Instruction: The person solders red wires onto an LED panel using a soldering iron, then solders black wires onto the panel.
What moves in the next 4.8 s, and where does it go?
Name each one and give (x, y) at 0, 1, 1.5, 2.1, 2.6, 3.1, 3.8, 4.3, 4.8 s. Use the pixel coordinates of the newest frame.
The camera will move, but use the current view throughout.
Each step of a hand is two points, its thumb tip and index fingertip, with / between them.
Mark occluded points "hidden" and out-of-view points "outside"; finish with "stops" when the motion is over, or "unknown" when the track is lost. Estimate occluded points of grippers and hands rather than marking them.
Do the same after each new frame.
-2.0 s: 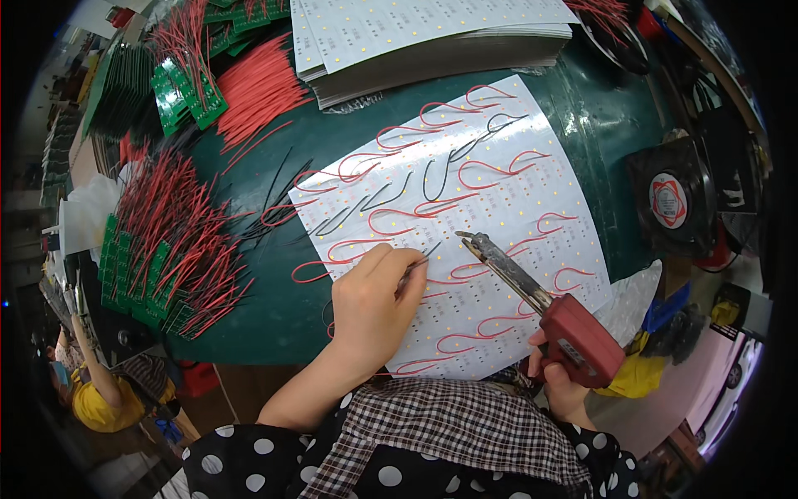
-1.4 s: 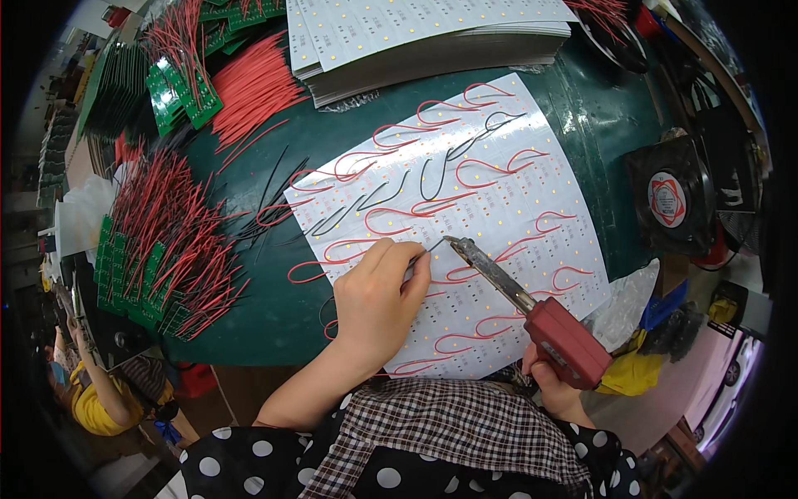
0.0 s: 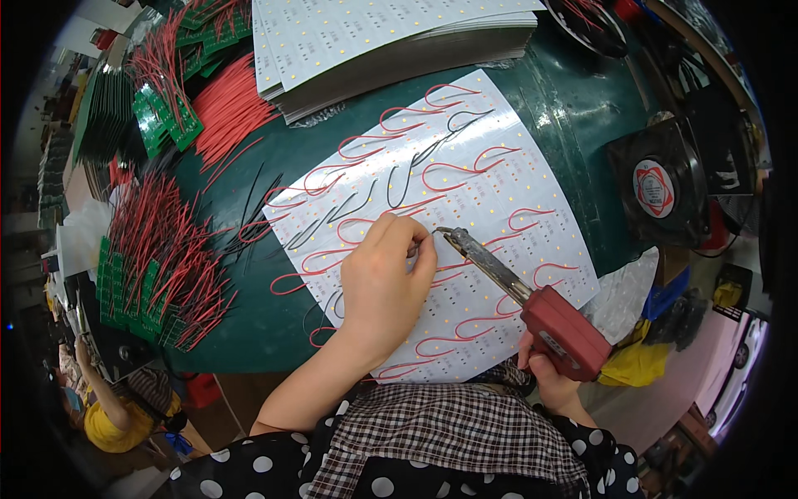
red soldering gun: (547, 317) (580, 310) (584, 309) (561, 307) (557, 305) (553, 305) (715, 274) (715, 361) hidden
white LED panel with looped wires: (430, 225) (430, 225) (430, 225) (430, 225) (430, 225) (430, 225) (433, 227) (391, 249) (402, 250)
a few short black wires: (418, 246) (453, 272) (451, 248) (449, 223) (452, 221) (449, 219) (432, 238) (398, 252) (408, 260)
left hand: (425, 244)/(422, 244) (428, 325)/(458, 304) (459, 291)/(466, 271) (446, 228)/(438, 234) (446, 224)/(438, 232) (442, 224)/(434, 230) (446, 331)/(434, 269) (401, 347)/(401, 290) (328, 297)/(297, 269)
right hand: (527, 359)/(534, 317) (565, 356)/(570, 301) (564, 360)/(575, 303) (544, 354)/(546, 310) (538, 348)/(542, 311) (532, 348)/(538, 314) (702, 281)/(711, 266) (703, 368)/(719, 351) unknown

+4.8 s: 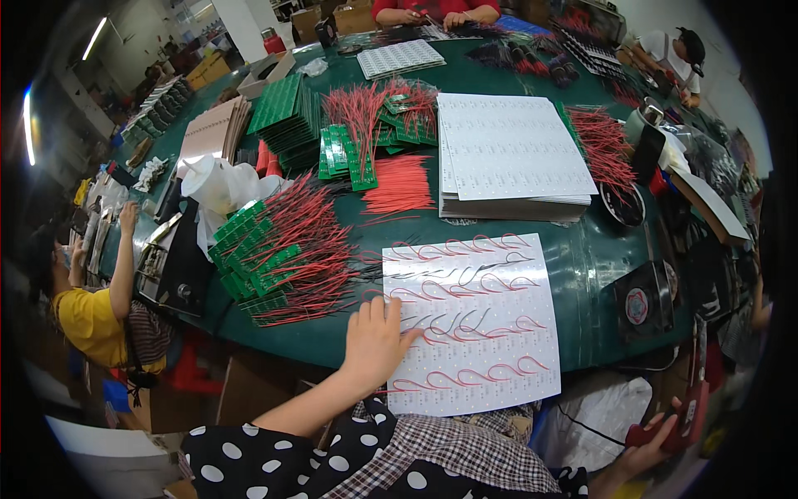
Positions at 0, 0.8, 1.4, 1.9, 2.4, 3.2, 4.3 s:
red soldering gun: hidden hidden (682, 415) (681, 413) (681, 411) (680, 408) (598, 398)
white LED panel with looped wires: (471, 322) (499, 335) stops
a few short black wires: (479, 324) (511, 339) stops
bundle of black wires: (368, 269) (382, 260) (394, 252) (392, 254) (399, 254) (352, 208) (364, 217)
left hand: (413, 334)/(401, 307) (389, 263)/(398, 236) (380, 250)/(381, 246) (377, 245)/(379, 230) (394, 254)/(392, 251) (355, 198)/(367, 207) (379, 205)/(388, 209)

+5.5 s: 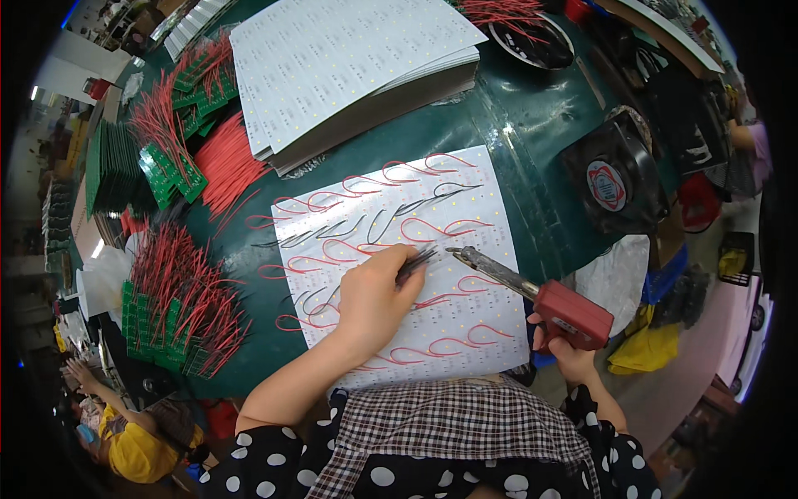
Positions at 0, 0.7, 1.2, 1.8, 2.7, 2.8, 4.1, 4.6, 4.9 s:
red soldering gun: (555, 307) (552, 310) (547, 317) (548, 316) (577, 303) (577, 303) (564, 311) stops
bundle of black wires: (415, 261) (425, 263) (424, 260) (424, 258) (436, 277) (437, 268) (434, 260) (459, 258) (464, 251)
left hand: (421, 274)/(413, 263) (428, 268)/(417, 267) (427, 266)/(413, 275) (430, 269)/(418, 268) (438, 282)/(443, 268) (441, 271)/(442, 259) (438, 270)/(429, 268) (457, 263)/(450, 267) (465, 261)/(451, 262)
right hand: (552, 347)/(544, 302) (548, 342)/(538, 318) (532, 351)/(531, 328) (534, 345)/(540, 311) (571, 340)/(566, 302) (570, 340)/(564, 302) (553, 342)/(556, 304) (565, 344)/(565, 300) (564, 342)/(559, 306)

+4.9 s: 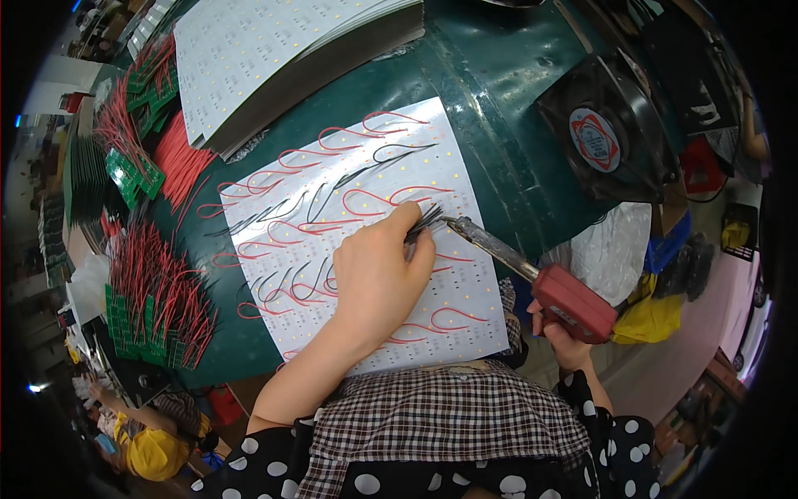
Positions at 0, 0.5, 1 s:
red soldering gun: (555, 292) (547, 297) (577, 285)
bundle of black wires: (423, 225) (423, 224) (406, 235)
left hand: (425, 236)/(409, 238) (424, 237)/(410, 235) (403, 247)/(404, 237)
right hand: (548, 329)/(544, 284) (534, 331)/(543, 287) (561, 328)/(566, 279)

